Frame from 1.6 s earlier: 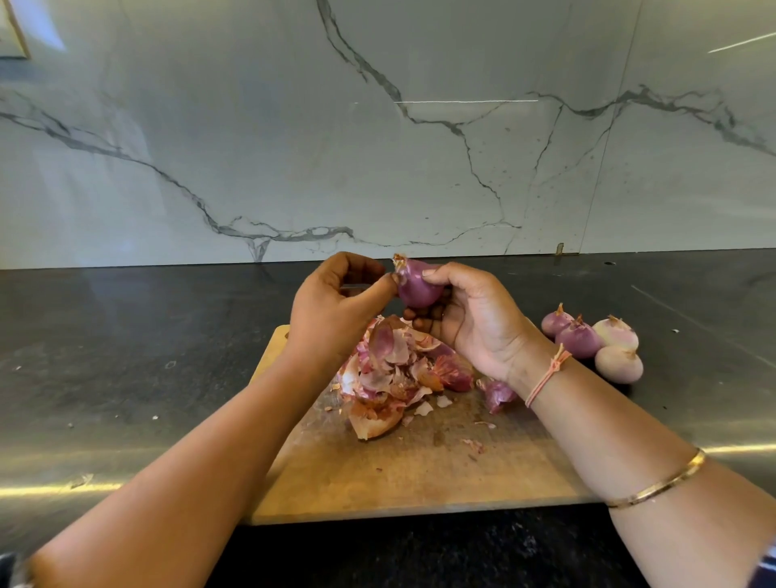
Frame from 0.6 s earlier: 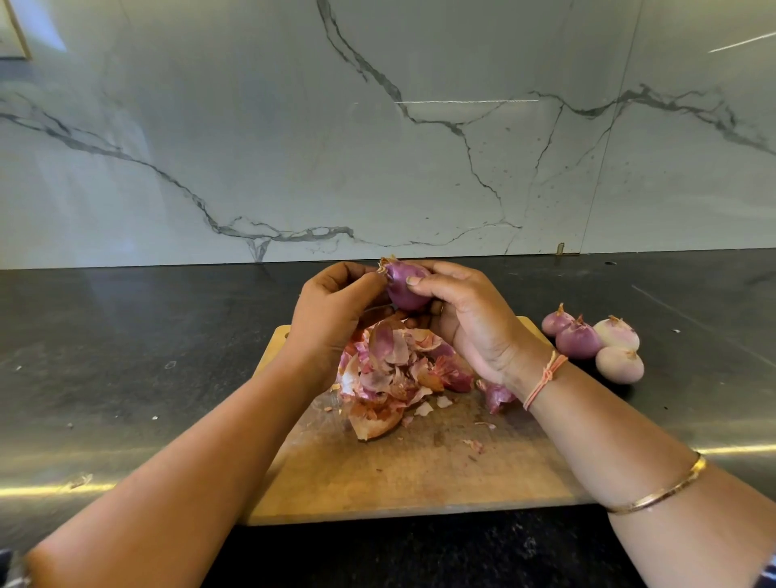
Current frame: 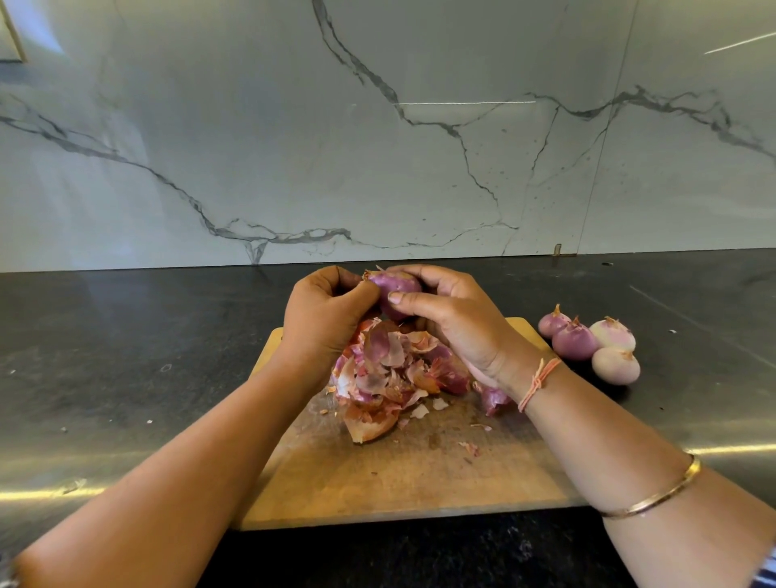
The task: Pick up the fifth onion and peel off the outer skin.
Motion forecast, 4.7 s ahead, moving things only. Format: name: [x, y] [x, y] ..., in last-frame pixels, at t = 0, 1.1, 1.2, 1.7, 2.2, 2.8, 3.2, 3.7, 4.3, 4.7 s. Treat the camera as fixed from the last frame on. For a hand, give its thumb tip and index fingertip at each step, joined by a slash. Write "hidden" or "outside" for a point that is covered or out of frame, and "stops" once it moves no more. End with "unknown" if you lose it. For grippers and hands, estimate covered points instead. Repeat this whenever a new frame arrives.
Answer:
small red onion: [395, 291] [406, 280] [411, 277] [414, 277] [405, 286] [413, 279] [401, 284] [402, 285] [411, 283] [414, 285]
left hand: [375, 284]/[373, 295] [363, 276]/[372, 288] [353, 271]/[362, 285] [381, 281]/[386, 275] [376, 272]/[387, 264] [374, 281]/[389, 263] [376, 283]/[384, 278] [368, 280]/[378, 275] [367, 280]/[372, 278] [369, 285]/[374, 284]
right hand: [387, 299]/[377, 278] [387, 282]/[400, 267] [404, 271]/[400, 269] [412, 275]/[399, 265] [405, 282]/[386, 279] [404, 278]/[403, 267] [386, 296]/[393, 273] [392, 283]/[389, 275] [420, 275]/[393, 276] [423, 274]/[392, 277]

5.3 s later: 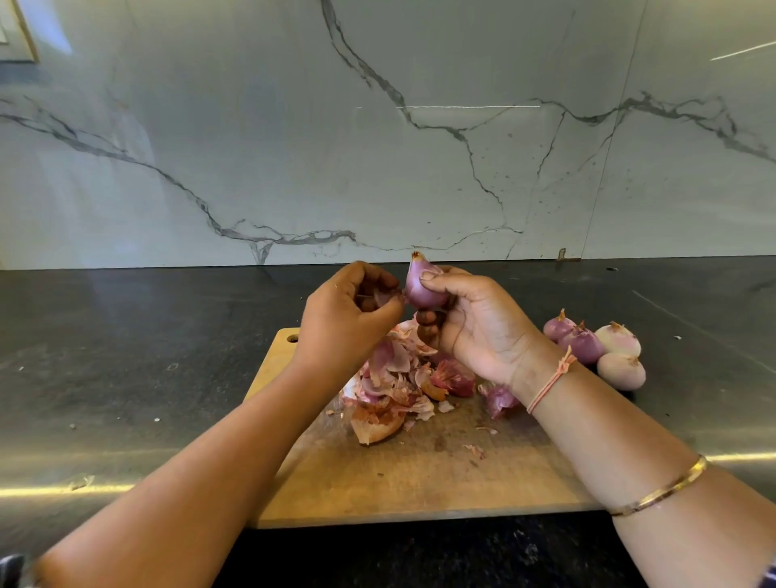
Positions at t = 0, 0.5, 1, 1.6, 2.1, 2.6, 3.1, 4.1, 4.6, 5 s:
small red onion: [426, 285] [415, 282] [420, 283] [418, 287] [418, 288] [422, 282] [410, 291] [416, 286] [407, 288] [408, 294]
left hand: [399, 297]/[399, 286] [377, 296]/[380, 288] [403, 287]/[403, 281] [395, 287]/[402, 290] [401, 288]/[404, 295] [406, 287]/[412, 275] [398, 283]/[386, 259] [382, 287]/[391, 281] [387, 284]/[391, 287] [381, 281]/[387, 287]
right hand: [414, 280]/[413, 271] [415, 272]/[403, 274] [425, 276]/[404, 276] [422, 278]/[400, 281] [422, 279]/[394, 283] [425, 273]/[404, 277] [412, 287]/[399, 297] [416, 280]/[405, 282] [397, 301]/[395, 282] [407, 293]/[401, 296]

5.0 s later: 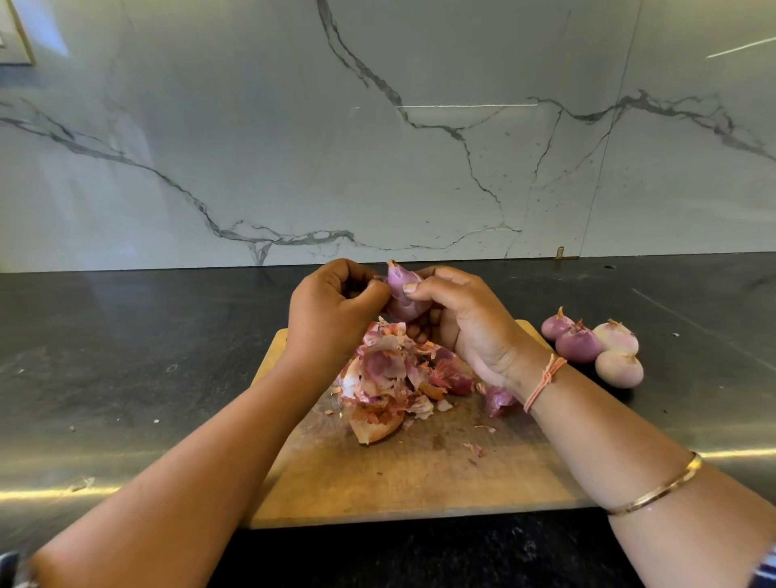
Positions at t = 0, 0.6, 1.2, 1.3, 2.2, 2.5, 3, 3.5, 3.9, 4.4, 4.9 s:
small red onion: [406, 293] [410, 286] [404, 287] [403, 287] [407, 283] [404, 286] [404, 290] [413, 308] [415, 302] [410, 294] [409, 291]
left hand: [379, 281]/[385, 287] [396, 278]/[395, 275] [383, 284]/[383, 288] [378, 281]/[380, 288] [384, 278]/[393, 280] [384, 280]/[385, 286] [381, 283]/[377, 285] [402, 295]/[390, 293] [401, 282]/[401, 286] [387, 277]/[396, 280] [379, 268]/[389, 270]
right hand: [405, 292]/[399, 296] [400, 286]/[399, 274] [392, 301]/[392, 280] [396, 297]/[393, 275] [401, 290]/[395, 267] [395, 294]/[391, 269] [404, 295]/[395, 271] [388, 280]/[382, 287] [395, 267]/[414, 290] [400, 272]/[390, 275] [403, 275]/[381, 258]

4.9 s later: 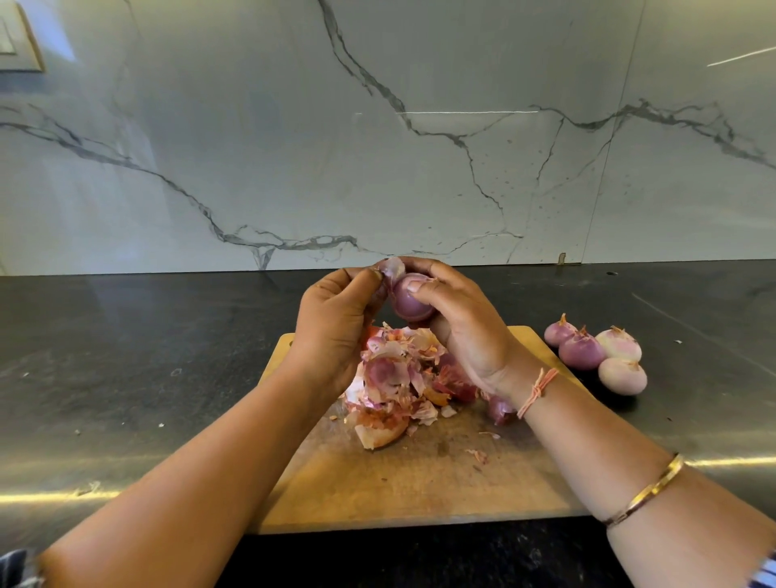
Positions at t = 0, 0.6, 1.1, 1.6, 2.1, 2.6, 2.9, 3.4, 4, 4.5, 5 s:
small red onion: [413, 297] [415, 287] [407, 291] [406, 295] [423, 281] [413, 288] [409, 292] [433, 277] [416, 290] [410, 290] [416, 284]
left hand: [385, 274]/[394, 276] [399, 277]/[400, 272] [365, 263]/[370, 269] [346, 263]/[365, 266] [382, 286]/[404, 278] [393, 289]/[403, 281] [390, 292]/[396, 285] [372, 289]/[390, 277] [406, 296]/[415, 292] [386, 286]/[390, 304] [386, 280]/[386, 290]
right hand: [408, 281]/[386, 265] [400, 302]/[405, 270] [388, 312]/[401, 274] [400, 317]/[398, 276] [426, 284]/[412, 266] [414, 294]/[398, 272] [410, 304]/[395, 277] [442, 277]/[414, 254] [414, 289]/[407, 268] [406, 299]/[405, 269] [425, 285]/[404, 254]

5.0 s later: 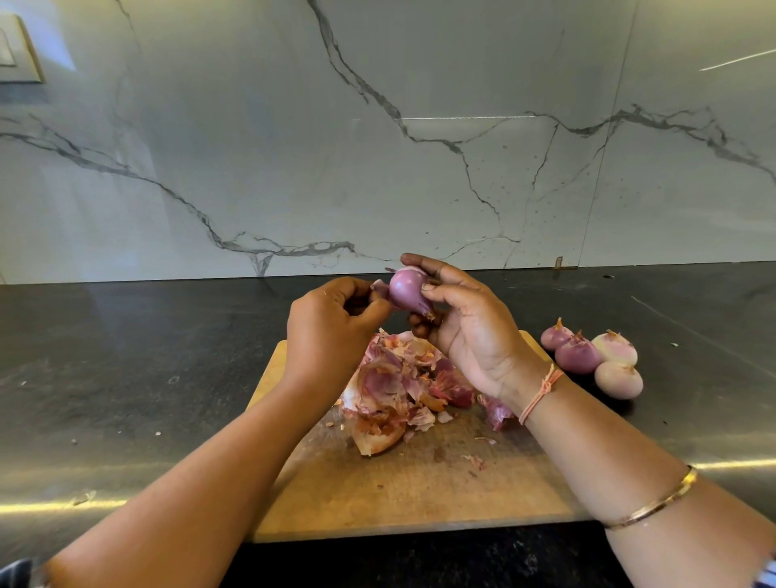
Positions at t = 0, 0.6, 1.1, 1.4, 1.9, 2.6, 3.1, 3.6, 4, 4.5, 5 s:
small red onion: [411, 291] [414, 296] [425, 302] [448, 292] [420, 301] [412, 306] [422, 301] [424, 303] [420, 302] [415, 306] [429, 304]
left hand: [381, 287]/[382, 296] [392, 301]/[387, 304] [401, 296]/[400, 289] [390, 296]/[390, 288] [414, 312]/[406, 289] [391, 300]/[392, 300] [389, 298]/[395, 297] [380, 302]/[390, 288] [410, 308]/[405, 284] [392, 301]/[393, 297] [388, 299]/[394, 293]
right hand: [420, 291]/[399, 261] [402, 293]/[397, 281] [420, 281]/[411, 293] [445, 278]/[438, 286] [418, 283]/[409, 298] [407, 289]/[399, 303] [409, 289]/[401, 289] [421, 284]/[419, 282] [417, 281]/[413, 291] [407, 289]/[420, 293] [425, 283]/[411, 290]

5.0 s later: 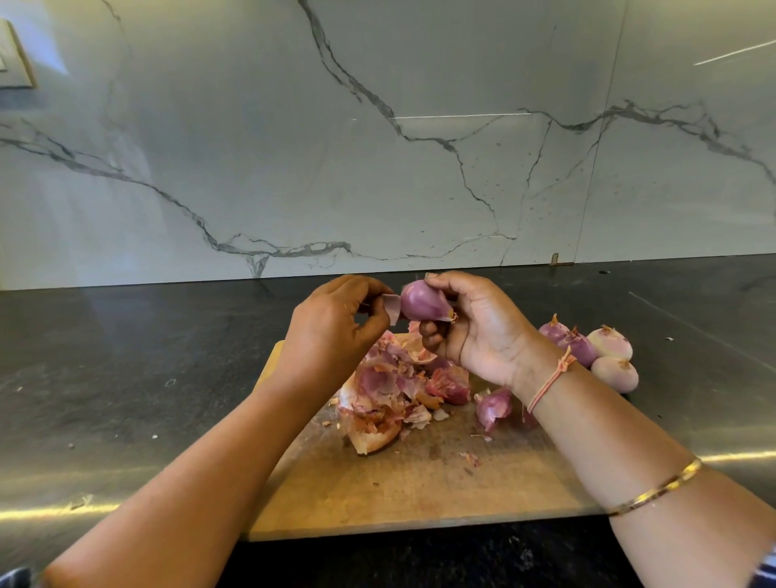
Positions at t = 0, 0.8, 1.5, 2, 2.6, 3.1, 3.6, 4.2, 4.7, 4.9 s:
small red onion: [424, 302] [432, 298] [415, 302] [408, 291] [417, 286] [414, 292] [408, 300] [405, 302] [416, 302] [418, 303]
left hand: [383, 298]/[389, 292] [378, 308]/[386, 305] [391, 306]/[391, 297] [380, 298]/[382, 304] [387, 315]/[392, 305] [382, 292]/[392, 269] [385, 295]/[392, 290] [374, 295]/[384, 294] [384, 293]/[392, 295] [383, 294]/[393, 298]
right hand: [420, 281]/[406, 288] [423, 277]/[414, 291] [412, 267]/[389, 308] [399, 271]/[393, 292] [410, 276]/[402, 285] [393, 296]/[406, 288] [387, 306]/[390, 296] [384, 311]/[384, 302] [410, 293]/[406, 303] [412, 288]/[411, 307]

